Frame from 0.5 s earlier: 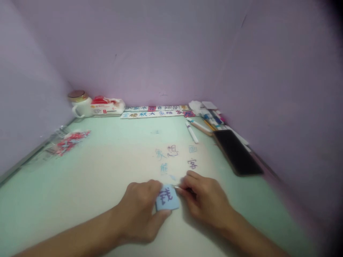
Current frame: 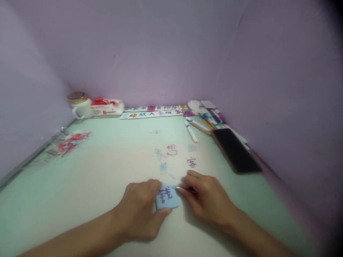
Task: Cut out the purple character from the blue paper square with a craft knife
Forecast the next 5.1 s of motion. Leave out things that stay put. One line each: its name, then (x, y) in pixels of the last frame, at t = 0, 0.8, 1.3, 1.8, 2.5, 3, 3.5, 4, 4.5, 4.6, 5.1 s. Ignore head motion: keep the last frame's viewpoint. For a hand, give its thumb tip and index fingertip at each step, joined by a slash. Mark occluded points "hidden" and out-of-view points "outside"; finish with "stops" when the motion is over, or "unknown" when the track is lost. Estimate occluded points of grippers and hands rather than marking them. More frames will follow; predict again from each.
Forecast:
blue paper square with purple character: (167, 196) (167, 197) (167, 196) (164, 187) (157, 176) (153, 189) (153, 192) (151, 191) (151, 190) (152, 187) (156, 175)
slim silver craft knife: (180, 188) (180, 188) (178, 187) (192, 174) (176, 185) (176, 192) (176, 194) (176, 195) (176, 195) (176, 193) (185, 181)
left hand: (165, 207)/(159, 197) (165, 209)/(160, 196) (165, 206)/(159, 198) (164, 200)/(159, 179) (140, 166)/(146, 160) (147, 176)/(152, 177) (148, 178)/(150, 183) (146, 173)/(145, 180) (143, 164)/(143, 175) (146, 171)/(148, 174) (153, 179)/(155, 175)
right hand: (182, 189)/(186, 196) (183, 189)/(188, 196) (182, 188)/(183, 193) (186, 180)/(184, 167) (156, 177)/(164, 178) (154, 188)/(160, 185) (155, 191)/(160, 190) (154, 192)/(161, 190) (156, 191)/(161, 188) (156, 188)/(162, 184) (165, 176)/(165, 170)

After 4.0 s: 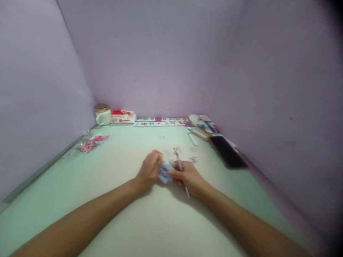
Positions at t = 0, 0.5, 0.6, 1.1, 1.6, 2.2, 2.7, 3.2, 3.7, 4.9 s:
blue paper square with purple character: (165, 172) (165, 172) (166, 170) (167, 163) (168, 166) (169, 168) (169, 166) (170, 165) (171, 165) (169, 169)
slim silver craft knife: (183, 175) (183, 175) (183, 174) (189, 167) (188, 170) stops
left hand: (162, 158)/(160, 165) (159, 153)/(157, 163) (162, 157)/(162, 162) (165, 166)/(166, 164) (167, 169)/(169, 166) (168, 170)/(168, 170) (166, 169)/(168, 167) (165, 169)/(171, 166) (164, 171)/(172, 168) (168, 168)/(167, 166)
right hand: (168, 172)/(172, 172) (168, 171)/(172, 171) (169, 170)/(172, 169) (174, 164)/(174, 161) (172, 162)/(177, 168) (174, 167)/(178, 168) (174, 167)/(175, 166) (175, 164)/(177, 166) (176, 166)/(177, 168) (180, 168)/(183, 168)

